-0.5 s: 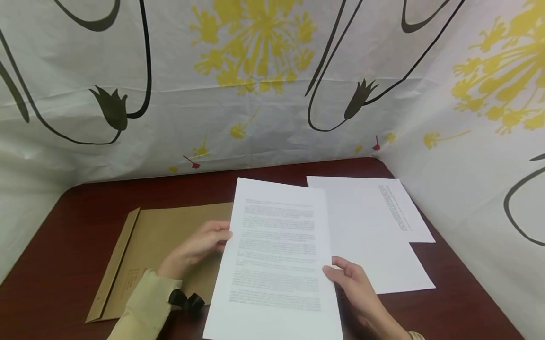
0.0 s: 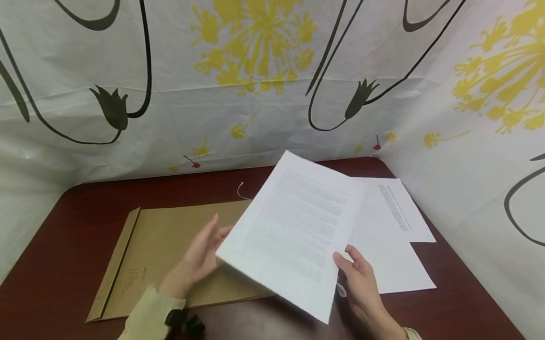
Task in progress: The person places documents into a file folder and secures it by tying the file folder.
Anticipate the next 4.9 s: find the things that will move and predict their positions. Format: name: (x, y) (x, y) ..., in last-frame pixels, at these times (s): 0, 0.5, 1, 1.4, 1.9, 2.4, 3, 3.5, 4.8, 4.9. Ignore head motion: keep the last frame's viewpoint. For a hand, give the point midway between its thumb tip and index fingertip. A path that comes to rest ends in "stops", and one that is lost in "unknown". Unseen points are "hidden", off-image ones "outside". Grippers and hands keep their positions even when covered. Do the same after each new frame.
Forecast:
printed white document: (295, 230) (303, 226) (294, 234) (284, 240) (307, 236) (337, 230) (328, 234) (322, 223) (314, 226) (310, 226)
left hand: (239, 223) (258, 246) (241, 243) (228, 242) (240, 238) (261, 265) (262, 267) (255, 264) stops
right hand: (340, 249) (334, 251) (352, 250) (363, 253) (383, 251) (413, 252) (400, 243) (391, 233) (387, 237) (384, 238)

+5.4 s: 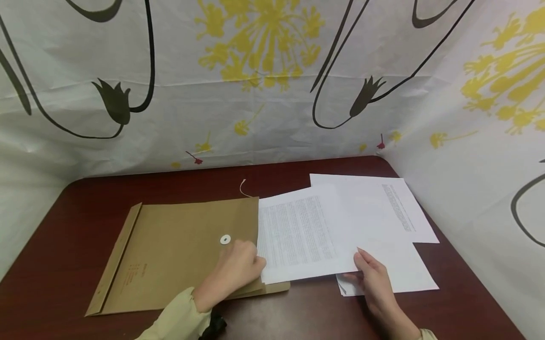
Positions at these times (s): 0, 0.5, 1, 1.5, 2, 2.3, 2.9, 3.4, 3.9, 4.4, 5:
printed white document: (288, 234) (269, 240) (274, 241) (278, 244) (269, 241) (263, 241) (260, 239) (259, 237) hidden hidden hidden
left hand: (255, 261) (255, 262) (256, 262) (256, 262) (257, 262) (258, 263) (259, 263) (258, 262) (261, 263) (282, 258) (337, 255)
right hand: (361, 251) (338, 257) (320, 260) (304, 267) (283, 273) (274, 276) (269, 279) (266, 273) (323, 240) (407, 241) (414, 243)

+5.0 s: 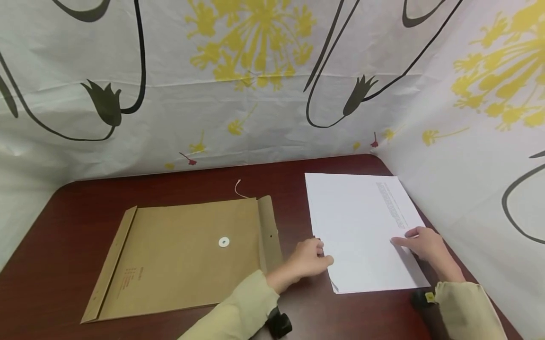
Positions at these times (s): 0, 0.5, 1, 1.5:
printed white document with creased corner: (368, 247) (365, 245) (364, 233) (369, 228)
right hand: (407, 240) (409, 236) (406, 231) (415, 228)

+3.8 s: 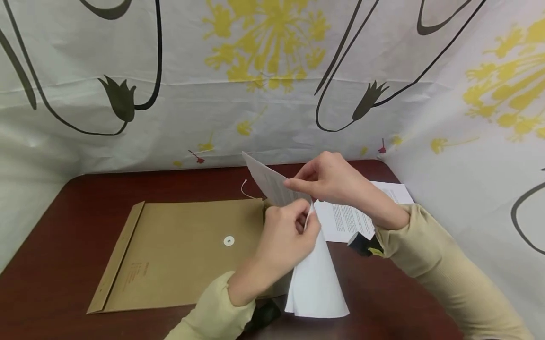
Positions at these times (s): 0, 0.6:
printed white document with creased corner: (302, 241) (329, 213)
left hand: (315, 222) (304, 224)
right hand: (296, 189) (340, 165)

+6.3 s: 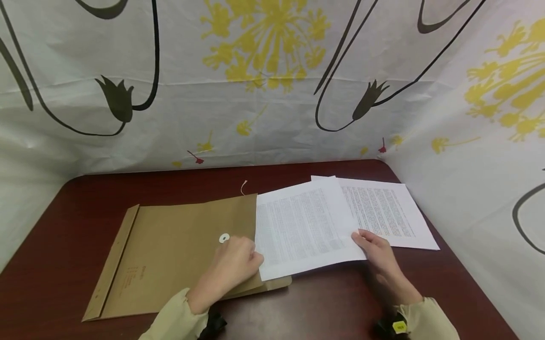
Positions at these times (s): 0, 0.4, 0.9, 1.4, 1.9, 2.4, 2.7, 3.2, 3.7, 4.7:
printed white document with creased corner: (293, 230) (284, 231) (266, 236) (273, 236) (270, 239) (261, 240) hidden hidden hidden hidden
left hand: (252, 258) (252, 257) (252, 256) (253, 257) (254, 260) (260, 263) (258, 264) (259, 264) (263, 267) (321, 223)
right hand: (358, 233) (348, 236) (321, 245) (301, 250) (283, 259) (263, 260) (262, 263) (277, 243) (384, 222) (432, 240)

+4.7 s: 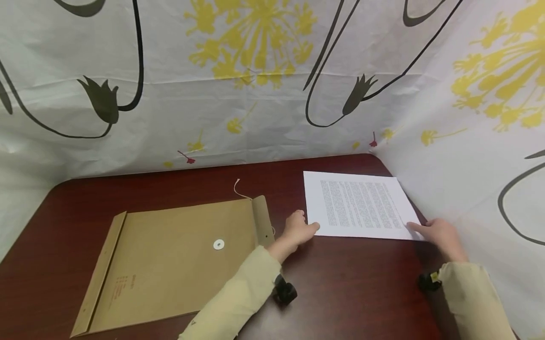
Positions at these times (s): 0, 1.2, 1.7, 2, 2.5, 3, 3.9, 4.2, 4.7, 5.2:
printed white document: (361, 205) (367, 211) (364, 227) (364, 236) (337, 238) (308, 237) (290, 238) (281, 246) (323, 250) (335, 239)
left hand: (314, 220) (308, 218) (303, 214) (301, 220) (283, 241) (261, 256) (245, 252) (236, 237) (248, 232) (256, 263)
right hand: (423, 232) (435, 221) (434, 215) unknown

